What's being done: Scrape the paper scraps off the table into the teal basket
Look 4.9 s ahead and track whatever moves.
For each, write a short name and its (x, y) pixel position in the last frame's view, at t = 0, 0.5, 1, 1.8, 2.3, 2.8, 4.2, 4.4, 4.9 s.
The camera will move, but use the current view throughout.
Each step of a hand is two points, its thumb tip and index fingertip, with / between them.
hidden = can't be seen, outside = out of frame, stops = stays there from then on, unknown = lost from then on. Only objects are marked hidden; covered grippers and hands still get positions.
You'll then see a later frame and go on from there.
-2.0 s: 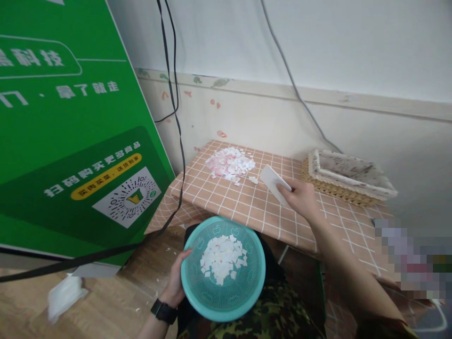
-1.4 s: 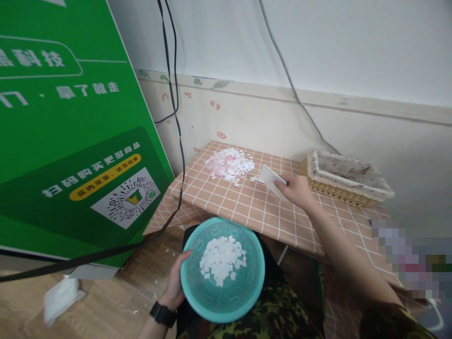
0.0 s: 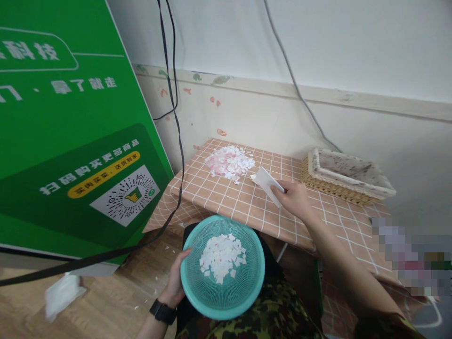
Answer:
white scraper card: (268, 186) (273, 186) (267, 188) (275, 187) (271, 175) (278, 181) (265, 181) (264, 182) (264, 178)
right hand: (275, 187)/(270, 186) (277, 185)/(275, 186) (274, 186)/(278, 189) (280, 184)/(280, 187) (275, 172)/(274, 174) (282, 179)/(282, 182) (270, 179)/(269, 183) stops

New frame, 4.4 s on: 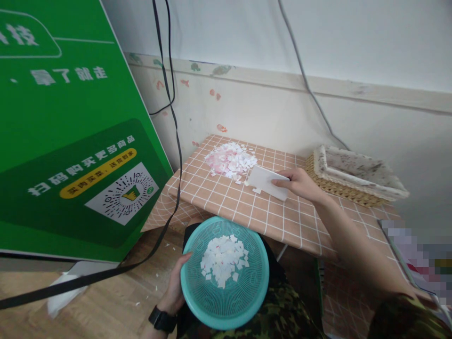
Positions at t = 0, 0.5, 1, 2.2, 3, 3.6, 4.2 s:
white scraper card: (268, 183) (268, 178) (265, 181) (271, 172) (274, 175) (274, 194) (269, 216)
small clump of white paper scraps: (257, 190) (257, 190) (257, 190) (257, 190) (257, 190) (255, 196) (250, 204)
left hand: (194, 254)/(198, 256) (193, 254)/(199, 256) (193, 254)/(199, 256) (193, 254)/(197, 257) (193, 255)/(198, 257) (193, 254)/(198, 257) (198, 246)/(204, 245)
right hand: (275, 181)/(274, 185) (273, 179)/(271, 182) (270, 181)/(269, 184) (277, 171)/(275, 172) (279, 173)/(278, 176) (284, 196)/(278, 195) (276, 220)/(262, 209)

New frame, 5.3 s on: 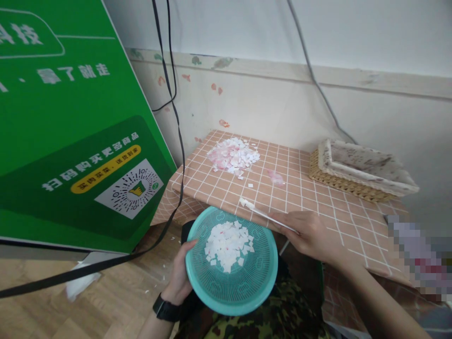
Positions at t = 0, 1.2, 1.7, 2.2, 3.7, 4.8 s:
teal plastic basket: (232, 260) (233, 262) (229, 253) stops
white scraper card: (270, 219) (274, 205) (269, 195) (253, 192) (274, 187) (253, 190)
left hand: (199, 242)/(205, 243) (200, 240)/(206, 241) (195, 226)/(200, 229) (194, 222)/(200, 224) (195, 227)/(201, 230) (192, 226)/(199, 227)
right hand: (283, 225)/(266, 214) (284, 209)/(275, 205) (275, 196)/(270, 198) (260, 194)/(254, 198) (280, 186)/(278, 192) (259, 192)/(255, 197)

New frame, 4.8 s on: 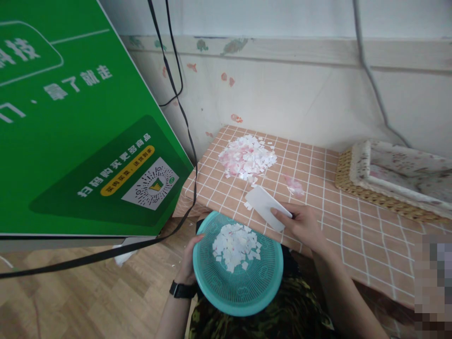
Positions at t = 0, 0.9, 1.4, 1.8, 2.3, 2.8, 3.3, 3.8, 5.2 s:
white scraper card: (268, 207) (264, 215) (262, 219) (292, 200) (287, 167) (291, 170) (278, 170) (275, 178) (273, 179)
right hand: (275, 211)/(270, 213) (272, 219)/(266, 222) (271, 226)/(263, 229) (298, 204)/(293, 200) (294, 167)/(289, 167) (296, 171)/(290, 171) (289, 168)/(279, 168) (289, 171)/(278, 173) (286, 172)/(275, 175)

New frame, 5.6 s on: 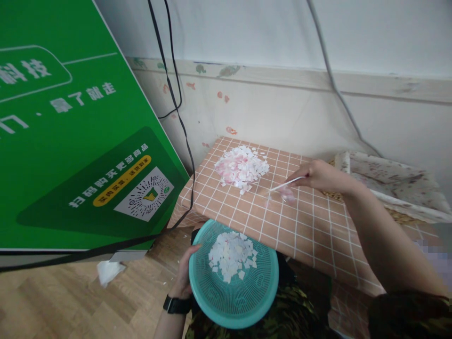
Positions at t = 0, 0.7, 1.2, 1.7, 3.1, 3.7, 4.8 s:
white scraper card: (286, 185) (285, 189) (262, 186) (266, 183) (267, 193) (279, 200) (280, 206)
right hand: (290, 185)/(286, 186) (294, 191)/(291, 192) (269, 184)/(267, 188) (274, 183)/(275, 188) (276, 192)/(278, 198) (286, 198)/(290, 202) (289, 204)/(289, 209)

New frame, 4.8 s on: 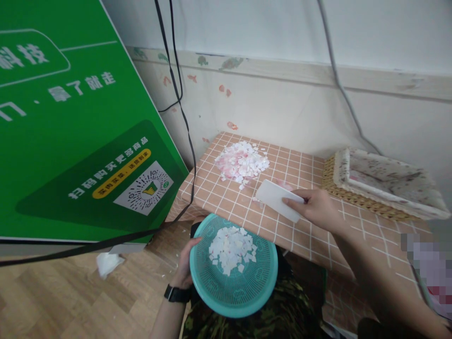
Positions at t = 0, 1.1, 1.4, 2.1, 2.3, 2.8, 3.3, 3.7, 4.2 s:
white scraper card: (280, 201) (288, 207) (300, 208) (291, 221) (290, 220) (289, 215) (285, 205) (285, 202) (281, 196)
right hand: (288, 198)/(288, 204) (297, 206)/(301, 213) (307, 211)/(306, 214) (301, 228)/(296, 226) (301, 226)/(297, 224) (297, 220)/(293, 219) (293, 210)/(290, 209) (293, 206)/(290, 207) (288, 201)/(286, 201)

